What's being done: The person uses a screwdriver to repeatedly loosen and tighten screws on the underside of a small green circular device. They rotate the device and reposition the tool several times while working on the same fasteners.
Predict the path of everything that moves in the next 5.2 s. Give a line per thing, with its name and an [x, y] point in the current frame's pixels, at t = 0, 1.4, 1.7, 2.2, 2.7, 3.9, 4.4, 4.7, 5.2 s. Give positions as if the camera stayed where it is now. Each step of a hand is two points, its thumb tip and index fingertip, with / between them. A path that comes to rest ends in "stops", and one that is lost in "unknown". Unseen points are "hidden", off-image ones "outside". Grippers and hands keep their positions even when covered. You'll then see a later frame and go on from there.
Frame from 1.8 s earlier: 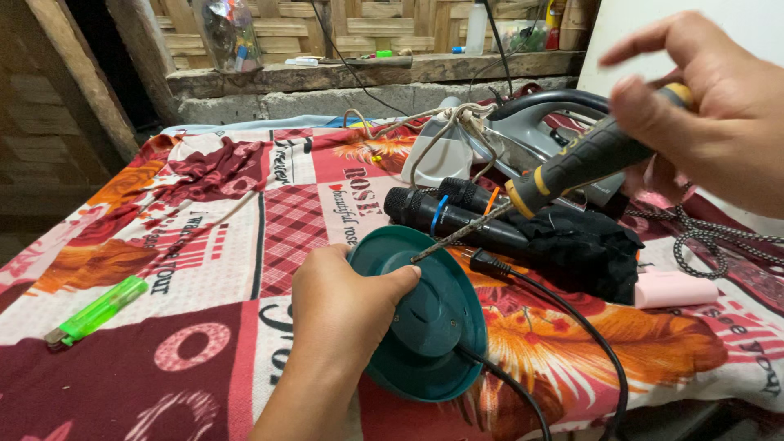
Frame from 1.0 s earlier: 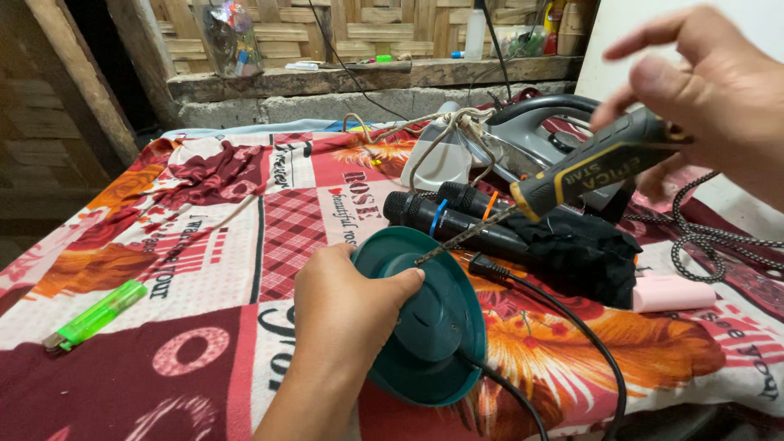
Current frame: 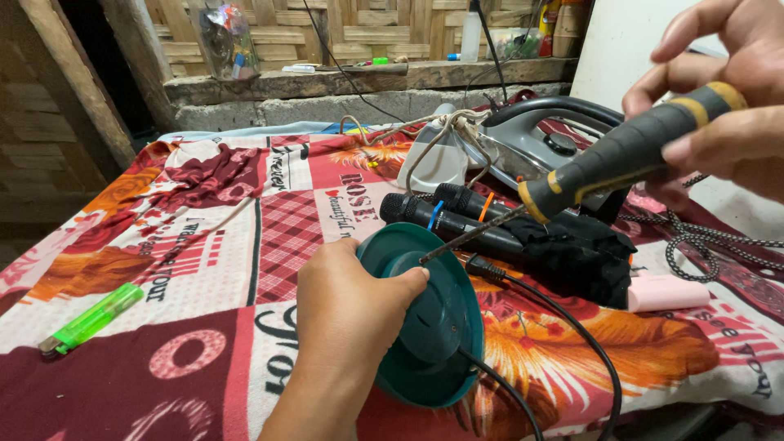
black and yellow screwdriver: [578, 178] [582, 187] [578, 190] [585, 194] [584, 186] [577, 184] [584, 190] [582, 186] [583, 183]
right hand: [655, 103]/[642, 74] [649, 132]/[640, 109] [646, 125]/[640, 93] [643, 149]/[638, 102] [652, 170]/[650, 117] [644, 103]/[644, 99] [648, 102]/[642, 111] [655, 89]/[644, 109] [677, 135]/[680, 96]

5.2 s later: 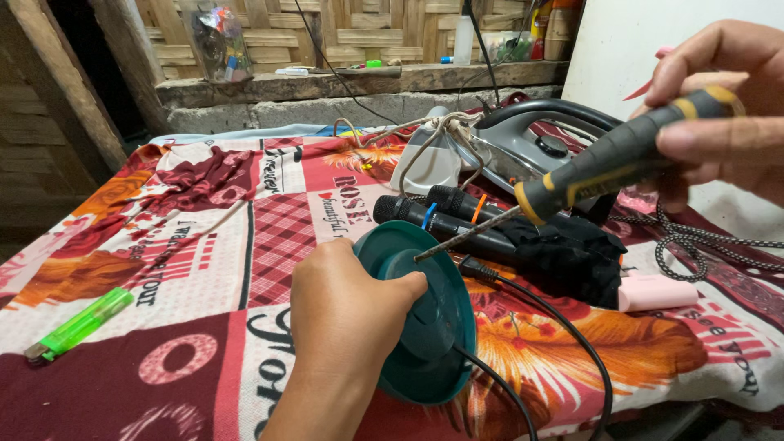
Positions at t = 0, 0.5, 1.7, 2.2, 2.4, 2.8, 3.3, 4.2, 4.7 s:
green circular kettle base with black cord: [414, 312] [414, 313] [431, 327] [430, 325] [432, 325] [432, 328] [429, 328] [431, 325] [433, 322]
black and yellow screwdriver: [573, 183] [576, 189] [582, 204] [572, 187] [569, 185] [565, 190] [561, 194] [580, 215] [584, 217]
left hand: [414, 282]/[367, 283] [415, 279]/[368, 278] [430, 287]/[394, 296] [430, 285]/[396, 296] [432, 285]/[396, 296] [430, 286]/[391, 294] [427, 288]/[390, 297] [427, 284]/[386, 293] [429, 284]/[386, 284]
right hand: [663, 135]/[666, 97] [655, 82]/[641, 101] [681, 121]/[672, 122] [659, 157]/[646, 91] [656, 120]/[657, 115] [659, 160]/[614, 80] [655, 162]/[642, 116] [650, 168]/[672, 120] [649, 177]/[661, 130]

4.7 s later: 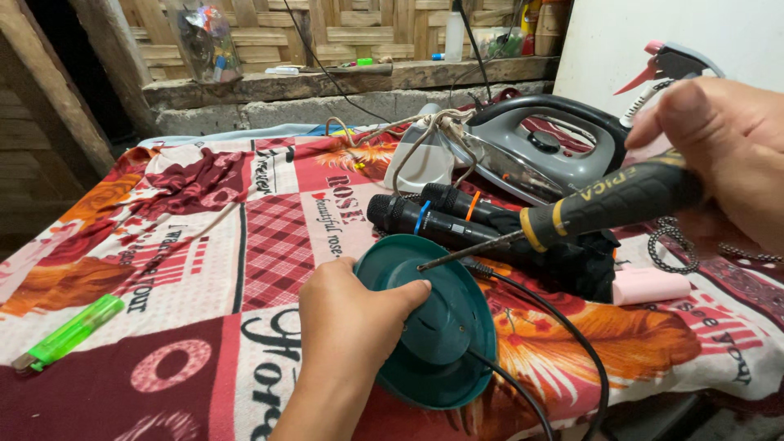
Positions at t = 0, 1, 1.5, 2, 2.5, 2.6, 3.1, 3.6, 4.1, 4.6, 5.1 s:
green circular kettle base with black cord: [425, 322] [427, 321] [417, 322] [423, 326] [431, 333] [432, 336] [433, 336] [434, 336] [434, 337] [434, 334] [427, 327]
black and yellow screwdriver: [573, 214] [583, 205] [553, 193] [512, 271] [519, 274] [520, 275] [529, 279] stops
left hand: [420, 284]/[377, 286] [428, 285]/[382, 281] [413, 286]/[385, 279] [417, 295]/[395, 275] [421, 302]/[407, 278] [420, 307]/[406, 283] [421, 306]/[406, 287] [423, 303]/[406, 286] [423, 308]/[404, 291] [424, 304]/[405, 286] [421, 289]/[393, 289]
right hand: [636, 174]/[647, 127] [647, 150]/[633, 117] [617, 158]/[608, 167] [537, 299]/[533, 261] [432, 294]/[427, 277] [428, 293]/[425, 276] [427, 292]/[427, 272] [423, 288]/[425, 268] [430, 293]/[432, 275] [433, 281]/[438, 266] [430, 280]/[429, 264]

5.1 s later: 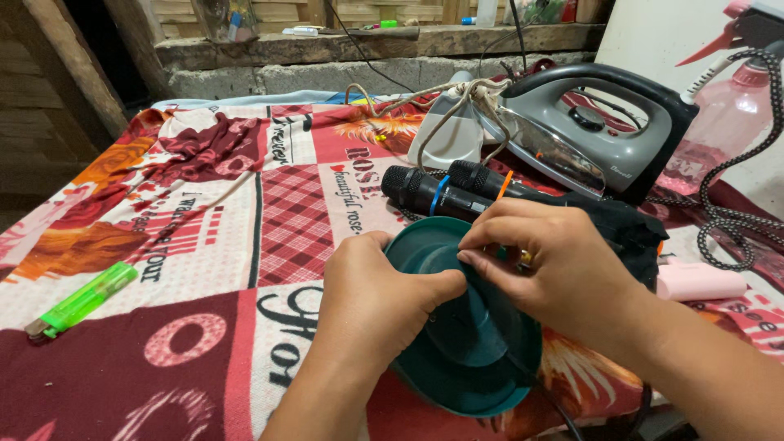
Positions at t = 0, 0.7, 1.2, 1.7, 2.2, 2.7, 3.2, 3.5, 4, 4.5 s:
green circular kettle base with black cord: [462, 316] [456, 316] [448, 320] [440, 321] [447, 312] [452, 312] [456, 311] [455, 320] [443, 317] [449, 318]
small metal screw: hidden hidden [465, 261] [485, 252] [516, 295] [537, 308] [545, 313] [537, 317] hidden hidden
left hand: [458, 274]/[425, 272] [454, 272]/[421, 277] [440, 280]/[408, 275] [427, 280]/[407, 287] [430, 278]/[418, 271] [439, 278]/[428, 253] [432, 257]/[423, 243] [436, 267]/[432, 255] [435, 269]/[416, 255] [431, 270]/[421, 258]
right hand: [467, 264]/[467, 247] [458, 271]/[465, 252] [464, 260]/[473, 247] [502, 264]/[500, 262] [499, 267]/[484, 257] [499, 290]/[497, 261] [506, 293]/[510, 273] [513, 297]/[513, 279] [511, 328]/[516, 314] [517, 272]/[521, 259]

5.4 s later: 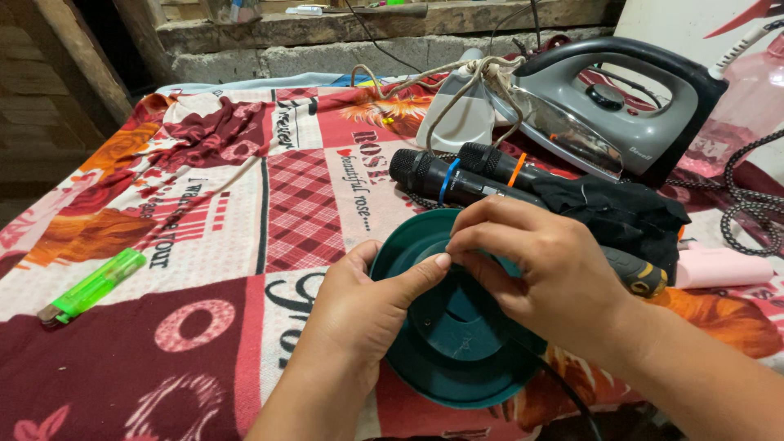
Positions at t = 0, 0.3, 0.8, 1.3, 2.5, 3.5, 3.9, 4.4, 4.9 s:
black and yellow screwdriver: [608, 262] [608, 262] [608, 262] [571, 241] [607, 140] [603, 127] [602, 128] [597, 129] [490, 75]
left hand: [444, 262]/[431, 243] [443, 263]/[429, 247] [443, 254]/[429, 253] [443, 250]/[423, 247] [439, 248]/[413, 246] [441, 250]/[419, 249] [442, 252]/[422, 252] [442, 248]/[406, 248] [439, 253]/[419, 259]
right hand: [465, 265]/[459, 250] [471, 270]/[459, 252] [565, 255]/[577, 234] [614, 264]/[628, 243] [701, 41]/[678, 64] [696, 22]/[672, 40] [693, 24]/[669, 42] [646, 19]/[655, 35] outside

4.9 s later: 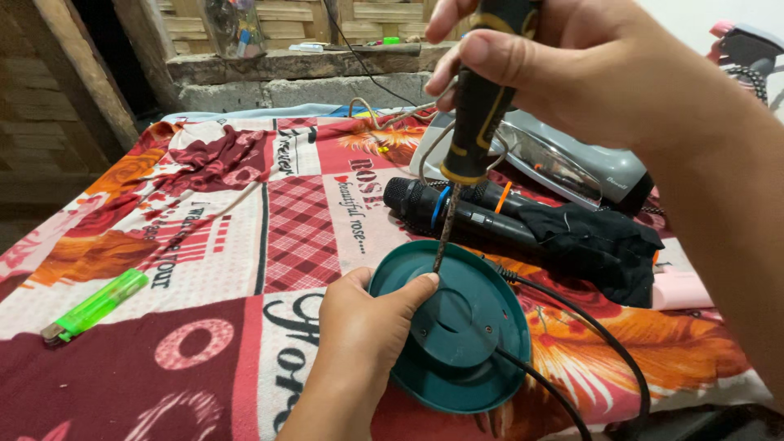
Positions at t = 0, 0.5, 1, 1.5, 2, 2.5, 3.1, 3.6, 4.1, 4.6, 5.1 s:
black and yellow screwdriver: [472, 137] [476, 132] [492, 128] [487, 136] [488, 136] [495, 141] [497, 141] [496, 142] [477, 145] [470, 143] [470, 140]
right hand: [466, 42]/[439, 39] [498, 33]/[481, 35] [531, 25]/[513, 27] [519, 45]/[504, 38] [520, 37]/[507, 38] [531, 49]/[514, 41] [529, 47]/[517, 47] [527, 49]/[514, 45] [448, 61]/[472, 49] [437, 58]/[462, 53] [454, 45]/[455, 37]

